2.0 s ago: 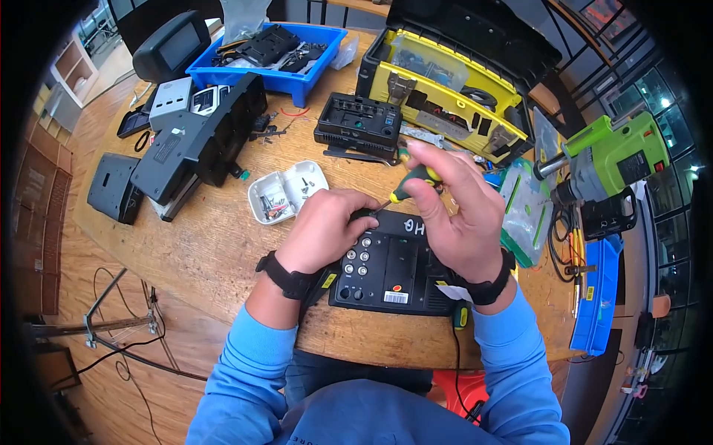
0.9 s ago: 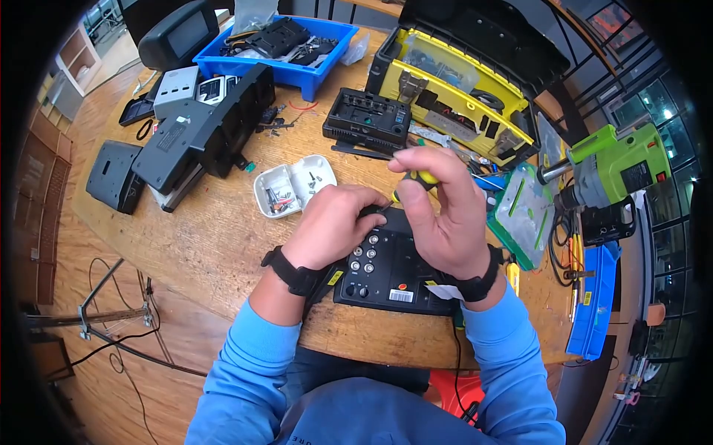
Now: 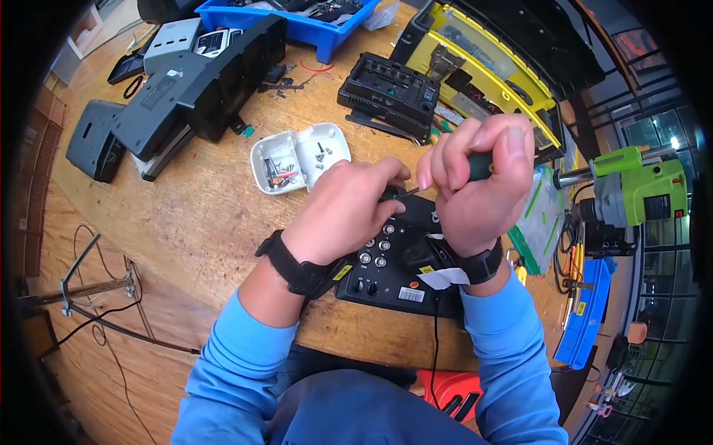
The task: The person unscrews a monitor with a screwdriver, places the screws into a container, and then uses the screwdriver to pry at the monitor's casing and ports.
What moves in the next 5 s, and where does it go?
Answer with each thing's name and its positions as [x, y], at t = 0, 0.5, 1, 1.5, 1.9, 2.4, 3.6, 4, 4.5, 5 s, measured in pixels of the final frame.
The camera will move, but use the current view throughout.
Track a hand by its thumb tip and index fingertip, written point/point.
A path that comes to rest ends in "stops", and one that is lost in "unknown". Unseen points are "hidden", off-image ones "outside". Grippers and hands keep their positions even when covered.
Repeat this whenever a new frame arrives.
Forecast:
green and yellow screwdriver: [472, 169] [469, 180] [449, 175] [465, 177] [459, 182] [453, 187] [440, 193] [442, 192] [426, 189] [442, 187]
right hand: [514, 124]/[480, 132] [490, 142]/[458, 165] [443, 160]/[456, 124] [433, 173]/[471, 164] [459, 188]/[481, 171] [468, 198]/[480, 180] [465, 205]/[480, 185] [480, 199]/[478, 188] [462, 200]/[464, 189] [457, 200]/[480, 182]

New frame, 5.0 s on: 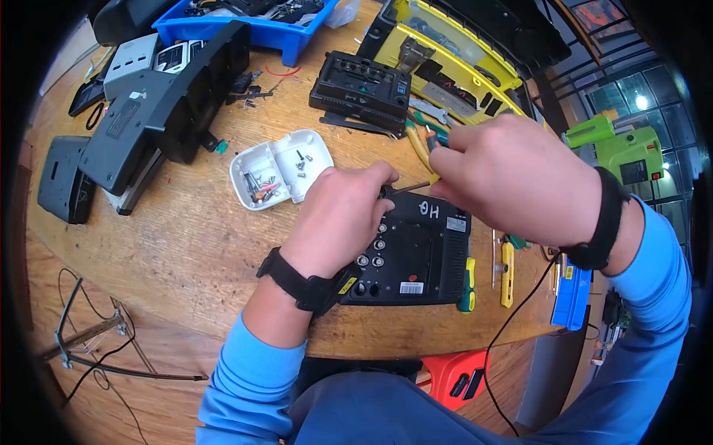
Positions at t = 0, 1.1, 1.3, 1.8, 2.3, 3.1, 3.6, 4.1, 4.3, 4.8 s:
green and yellow screwdriver: [433, 181] [437, 184] [452, 170] [459, 176] [452, 185] [459, 173] [439, 191] [455, 184] [448, 172] [442, 178]
left hand: [384, 205]/[388, 182] [397, 198]/[398, 192] [391, 200]/[386, 198] [392, 202]/[391, 188] [383, 207]/[388, 170] [386, 206]/[389, 176] [385, 204]/[388, 178] [385, 205]/[388, 175] [385, 204]/[383, 169] [374, 204]/[378, 182]
right hand: [449, 193]/[469, 173] [446, 203]/[443, 198] [430, 216]/[437, 193] [441, 189]/[472, 170] [454, 205]/[463, 177] [446, 182]/[477, 155] [461, 201]/[464, 183] [466, 197]/[477, 182] [446, 181]/[464, 172] [454, 195]/[467, 182]

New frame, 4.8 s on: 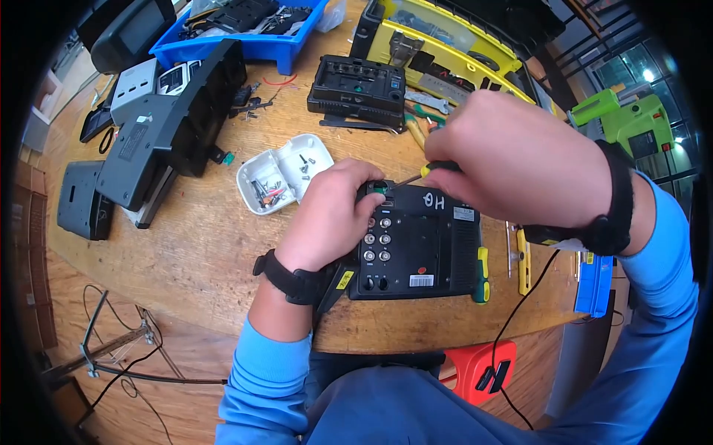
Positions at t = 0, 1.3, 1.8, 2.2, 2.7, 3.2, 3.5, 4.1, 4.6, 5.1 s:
green and yellow screwdriver: [435, 168] [418, 180] [427, 183] [410, 185] [458, 171] [438, 177] [425, 178] [395, 168] [381, 183] [390, 176]
right hand: [448, 183]/[460, 169] [455, 181]/[457, 173] [458, 190]/[469, 178] [459, 187]/[450, 185] [461, 179]/[468, 162] [443, 185]/[454, 171] [436, 185]/[446, 173] [416, 168]/[424, 160] [431, 186]/[424, 174] [401, 183]/[412, 164]

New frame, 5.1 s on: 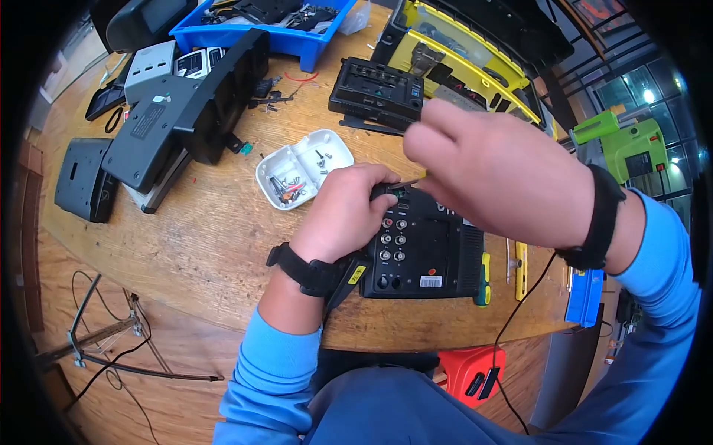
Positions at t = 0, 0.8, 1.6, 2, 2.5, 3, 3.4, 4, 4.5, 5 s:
green and yellow screwdriver: [421, 178] [440, 154] [433, 156] [437, 170] [443, 162] [447, 160] [449, 161] [458, 159] [458, 162] [470, 159]
right hand: [429, 185]/[442, 168] [418, 156]/[446, 97] [433, 166]/[431, 108] [437, 185]/[432, 135] [441, 170]/[437, 123] [444, 172]/[442, 126] [451, 172]/[445, 128] [457, 164]/[454, 121] [456, 171]/[451, 130] [464, 173]/[469, 124]

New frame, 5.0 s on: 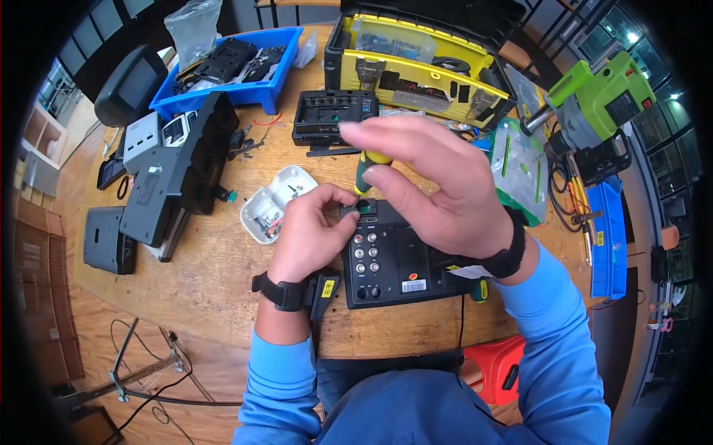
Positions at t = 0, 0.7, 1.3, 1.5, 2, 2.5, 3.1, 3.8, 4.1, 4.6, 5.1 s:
green and yellow screwdriver: [367, 172] [356, 182] [359, 191] [362, 181] [362, 184] [364, 178] [362, 181] [359, 185] [356, 178] [365, 175] [365, 176]
right hand: [371, 186]/[348, 144] [363, 193]/[329, 162] [365, 192]/[334, 171] [373, 190]/[336, 166] [371, 190]/[335, 161] [368, 191]/[335, 156] [367, 194]/[337, 157] [379, 197]/[340, 158] [375, 181]/[342, 145] [380, 183]/[360, 142] [382, 178]/[356, 148]

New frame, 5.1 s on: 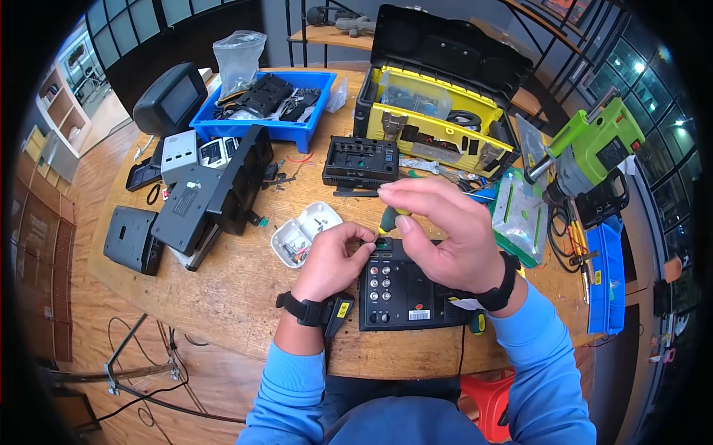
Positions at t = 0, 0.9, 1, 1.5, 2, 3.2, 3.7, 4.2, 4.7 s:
green and yellow screwdriver: [390, 218] [391, 219] [391, 219] [390, 220] [393, 220] [386, 226] [387, 228] [428, 228] [430, 234]
right hand: [402, 220]/[386, 197] [407, 220]/[387, 194] [406, 221]/[387, 191] [403, 227]/[386, 197] [409, 224]/[389, 193] [400, 238]/[376, 215] [391, 251]/[373, 229] [435, 234]/[436, 203] [436, 241]/[439, 210]

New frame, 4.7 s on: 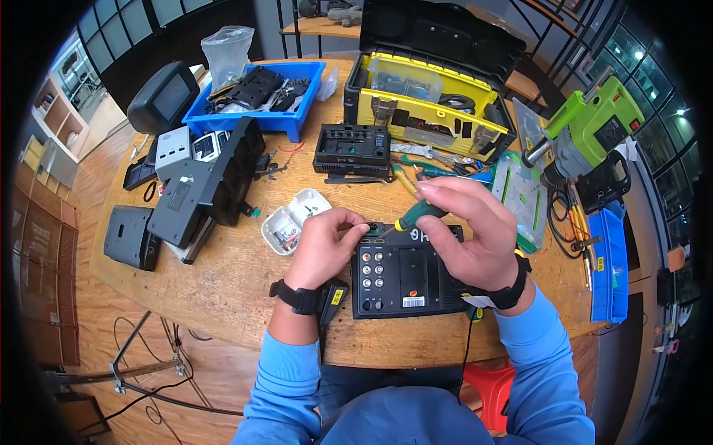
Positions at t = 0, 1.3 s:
green and yellow screwdriver: [414, 216] [466, 231]
left hand: [363, 230]/[360, 226] [300, 217]/[300, 213]
right hand: [423, 223]/[422, 190] [476, 238]/[493, 206]

